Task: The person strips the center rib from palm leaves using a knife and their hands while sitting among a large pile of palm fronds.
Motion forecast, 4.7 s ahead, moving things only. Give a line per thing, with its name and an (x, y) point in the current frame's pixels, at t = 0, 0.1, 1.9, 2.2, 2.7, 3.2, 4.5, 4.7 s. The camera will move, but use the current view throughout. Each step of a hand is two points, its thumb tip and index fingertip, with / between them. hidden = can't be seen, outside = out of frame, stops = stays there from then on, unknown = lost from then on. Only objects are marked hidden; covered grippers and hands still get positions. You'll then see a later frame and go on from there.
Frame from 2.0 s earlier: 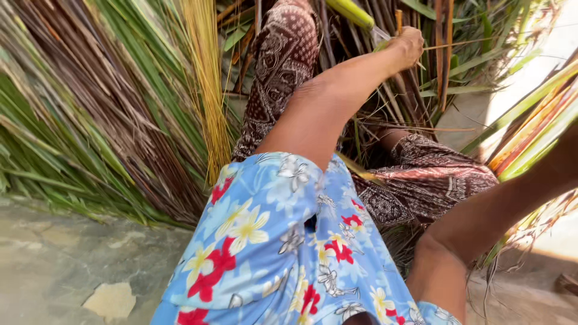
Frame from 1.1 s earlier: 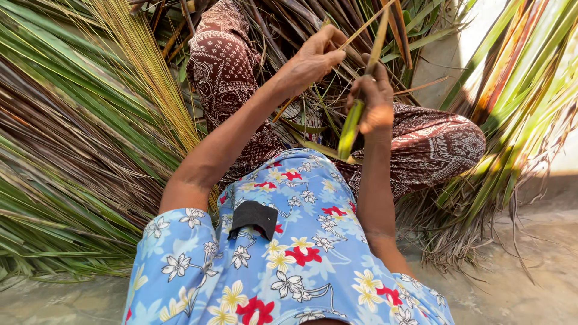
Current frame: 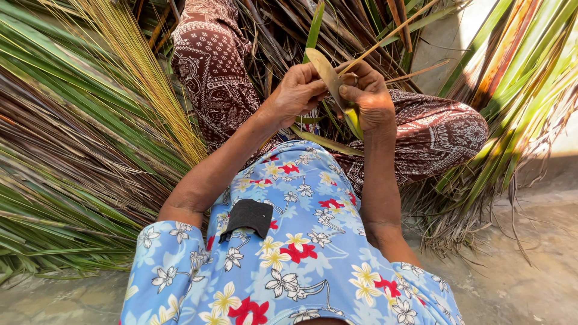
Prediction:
knife with green handle: (337, 93) (356, 81) outside (367, 58) (327, 88) (323, 92) (433, 33) (452, 30)
thin yellow palm rib: (388, 36) (389, 39) outside outside (387, 20) (378, 17) (314, 70) (287, 69)
left hand: (329, 82)/(331, 86) (319, 93)/(313, 99) (126, 48)/(121, 52) (280, 36)/(276, 45) (316, 74)/(327, 72) (311, 82)/(320, 82) (183, 150)/(182, 160) (120, 150)/(123, 158)
right hand: (338, 89)/(337, 73) (354, 69)/(356, 64) (573, 34)/outside (365, 71)/(366, 19) (328, 97)/(319, 61) (325, 91)/(323, 69) (441, 8)/outside (472, 1)/outside

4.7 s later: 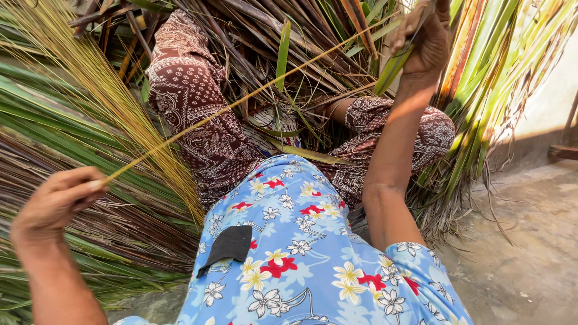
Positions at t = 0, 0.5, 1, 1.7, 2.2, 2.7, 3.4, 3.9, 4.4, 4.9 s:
knife with green handle: (411, 38) (467, 26) (442, 20) (420, 31) (306, 95) (351, 54) (319, 61) (318, 83) (388, 51) (298, 110)
thin yellow palm rib: (262, 88) (225, 86) (190, 72) (86, 30) (212, 31) (198, 99) (236, 122) (232, 135) (221, 152) (209, 148)
right hand: (425, 12)/outside outside/(475, 12) (437, 8)/(463, 11) (399, 56)/(408, 21) (297, 85)/(276, 96) (339, 37)/(338, 32) (312, 73)/(317, 42) (311, 93)/(319, 59) (396, 24)/(404, 7) (290, 118)/(288, 84)

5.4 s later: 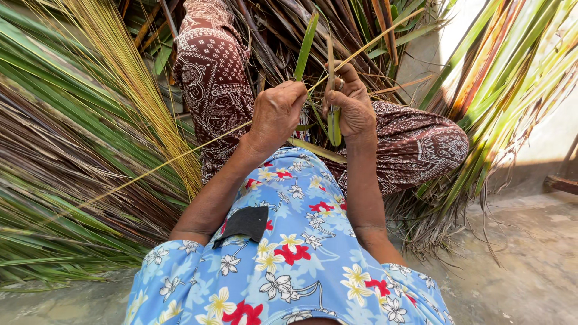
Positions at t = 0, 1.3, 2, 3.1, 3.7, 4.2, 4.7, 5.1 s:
knife with green handle: (332, 90) (377, 31) (364, 33) (391, 39) (409, 41) (402, 42) (367, 68) (361, 97)
thin yellow palm rib: (239, 127) (27, 139) (129, 68) hidden hidden hidden hidden hidden
dry brown palm leaf: hidden hidden hidden (323, 3) outside outside outside (375, 1)
left hand: (304, 93)/(305, 104) (16, 118)/(19, 109) (191, 144)/(185, 139) outside unknown
right hand: (326, 95)/(330, 65) (372, 32)/(370, 26) (354, 36)/(356, 34) (374, 51)/(372, 52) (391, 25)/(393, 29) (395, 45)/(407, 12) (355, 78)/(377, 48) (343, 87)/(355, 58)

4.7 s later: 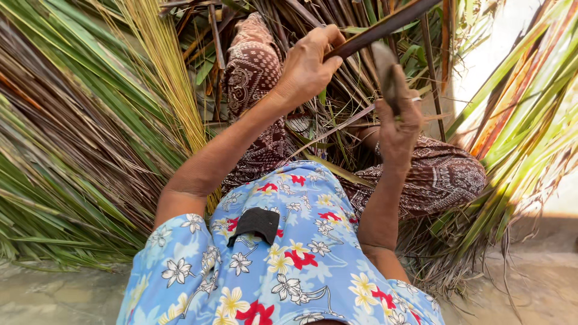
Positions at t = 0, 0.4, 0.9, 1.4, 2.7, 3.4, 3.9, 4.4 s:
knife with green handle: (391, 90) (383, 118) (376, 119) (375, 120) (362, 88) (498, 112) outside (542, 138)
dry brown palm leaf: (397, 20) (403, 33) (399, 41) (396, 45) (394, 48) (332, 80) (350, 51) (380, 6)
left hand: (336, 55)/(339, 47) (343, 53)/(336, 56) (329, 61)/(332, 62) (327, 64)/(330, 66) (315, 82)/(319, 85) (119, 128)/(119, 126) unknown
right hand: (378, 99)/(402, 72) (367, 107)/(380, 82) (359, 110)/(370, 86) (359, 110)/(370, 87) (346, 81)/(361, 84) (523, 74)/(536, 76) outside (558, 139)/(535, 116)

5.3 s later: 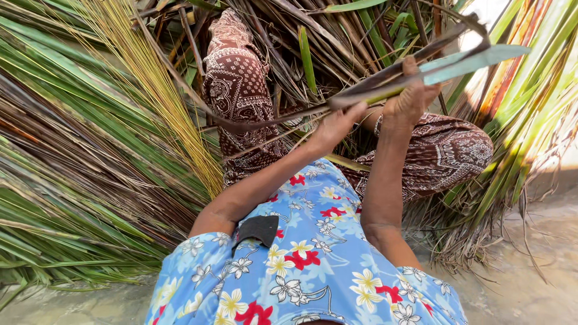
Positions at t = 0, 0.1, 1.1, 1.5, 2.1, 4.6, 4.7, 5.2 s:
knife with green handle: (424, 74) (428, 77) (460, 62) (446, 64) (423, 126) (464, 120) (459, 109) (430, 99)
dry brown palm leaf: (370, 86) (366, 88) (355, 93) (348, 73) (351, 63) (413, 95) (409, 95) (438, 54)
left hand: (371, 111)/(363, 112) (374, 136)/(367, 144) (332, 108)/(329, 102) (333, 93)/(335, 90) (335, 83)/(336, 76) unknown
right hand: (411, 59)/(431, 61) (413, 59)/(436, 66) (453, 43)/(479, 44) (475, 36)/(474, 22) (389, 113)/(387, 89) (475, 105)/(472, 99) (467, 94)/(466, 88) (456, 88)/(420, 68)

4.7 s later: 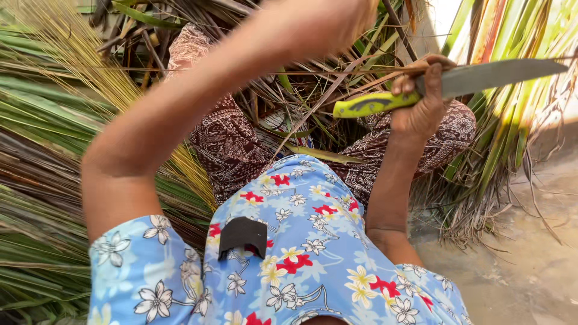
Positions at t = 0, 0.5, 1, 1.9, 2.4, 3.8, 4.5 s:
knife with green handle: (432, 87) (395, 83) (339, 100) (317, 109) (350, 90) (338, 105) (421, 52)
dry brown palm leaf: (379, 80) (394, 36) (384, 47) (361, 54) (369, 41) (365, 50) (365, 67)
left hand: (356, 38)/(336, 51) (327, 73)/(327, 75) (324, 94)/(324, 101) (321, 97)/(318, 98) (315, 125)/(312, 131) (304, 127)/(304, 132) (284, 148)/(282, 157)
right hand: (437, 70)/(436, 64) (418, 69)/(381, 53) (333, 104)/(337, 75) (316, 124)/(321, 86) (346, 93)/(352, 63) (334, 110)/(331, 85) (444, 28)/(433, 13)

